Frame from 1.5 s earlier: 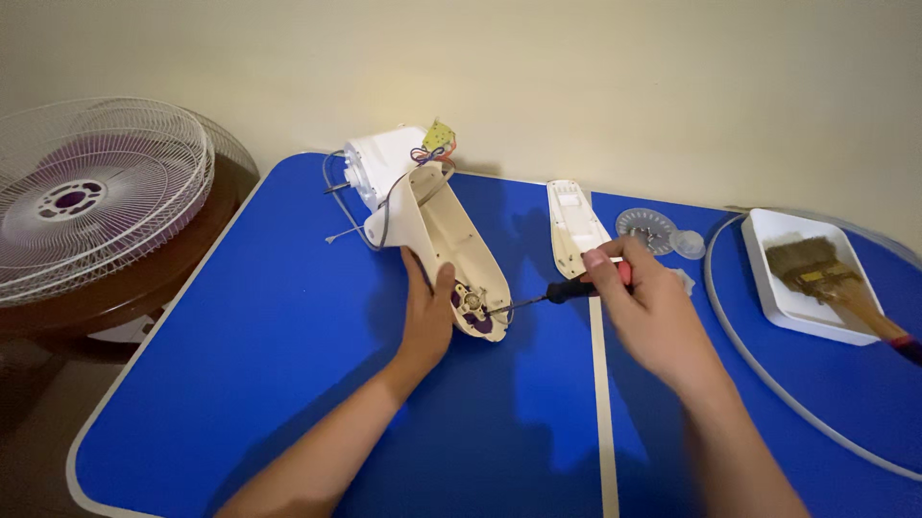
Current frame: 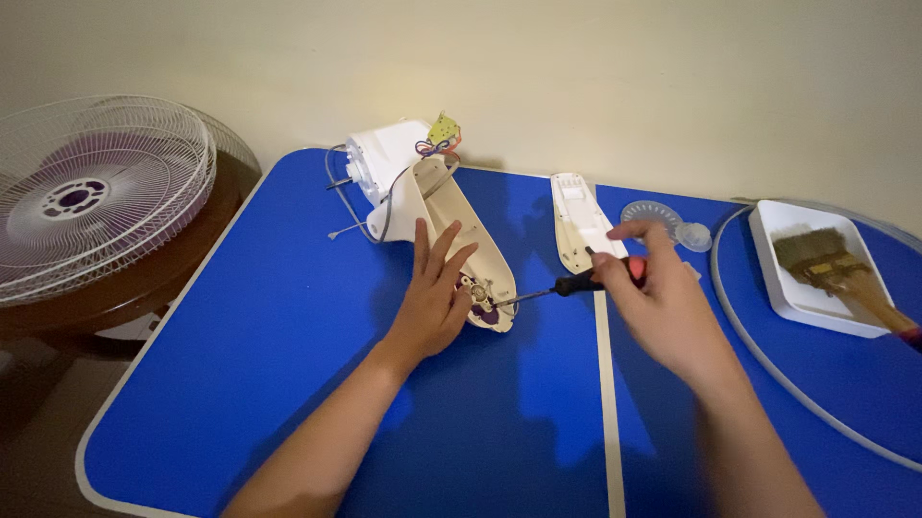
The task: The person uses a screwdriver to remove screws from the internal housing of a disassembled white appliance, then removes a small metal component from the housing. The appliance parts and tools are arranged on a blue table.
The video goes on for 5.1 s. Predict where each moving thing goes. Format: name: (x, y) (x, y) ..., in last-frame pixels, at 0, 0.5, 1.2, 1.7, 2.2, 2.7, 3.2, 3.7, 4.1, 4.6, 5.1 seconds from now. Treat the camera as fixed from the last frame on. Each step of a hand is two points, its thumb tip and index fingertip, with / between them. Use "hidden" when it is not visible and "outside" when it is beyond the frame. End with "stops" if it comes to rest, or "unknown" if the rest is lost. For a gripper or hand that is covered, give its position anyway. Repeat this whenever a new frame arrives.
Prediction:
screwdriver with black and red handle: (571, 285) (570, 284) (571, 290) (573, 287) (578, 287) (623, 263) (673, 247) stops
left hand: (463, 287)/(475, 246) (466, 288)/(441, 224) (465, 289)/(445, 224) (466, 288)/(447, 226) (465, 288)/(449, 227) stops
right hand: (599, 259)/(614, 243) (601, 256)/(609, 248) (603, 264)/(607, 263) (600, 270)/(612, 243) (614, 267)/(606, 259) (671, 241)/(655, 248) (724, 226)/(709, 240) (713, 228)/(696, 246) stops

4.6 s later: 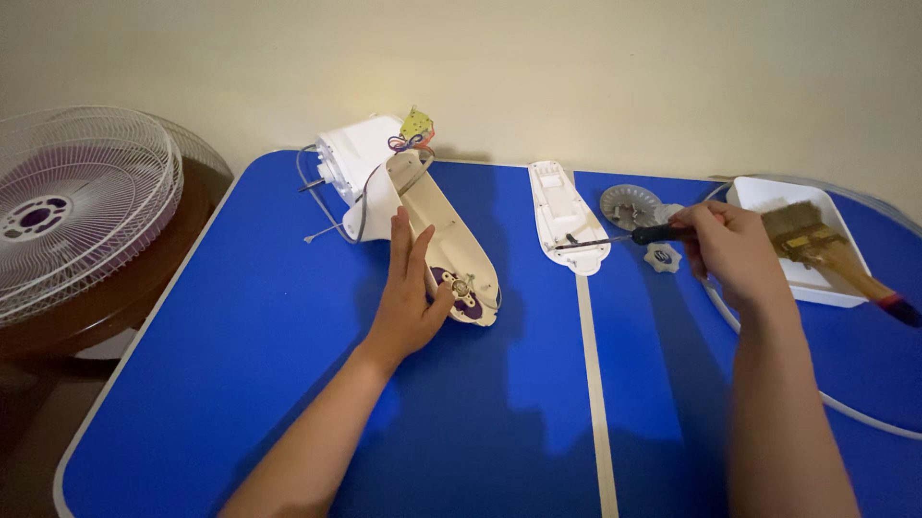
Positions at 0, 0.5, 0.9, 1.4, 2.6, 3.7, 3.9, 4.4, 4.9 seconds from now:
screwdriver with black and red handle: (641, 235) (645, 234) (603, 226) (511, 254) (503, 233) hidden hidden hidden hidden
cream plastic fan housing with purple insert: (442, 236) (442, 237) (438, 236) (426, 243) (465, 259) (473, 257) (477, 260) stops
left hand: (446, 285)/(430, 226) (447, 284)/(431, 227) (439, 283)/(400, 216) (432, 287)/(382, 222) (447, 284)/(462, 270) (449, 282)/(454, 254) (457, 289)/(464, 265) (465, 301)/(458, 252) (466, 300)/(456, 249)
right hand: (689, 213)/(675, 230) (692, 213)/(677, 226) (647, 226)/(634, 220) (522, 278)/(527, 255) (470, 316)/(482, 276) (475, 307)/(477, 275) (485, 287)/(483, 286) (477, 285)/(473, 277) (479, 288)/(476, 281)

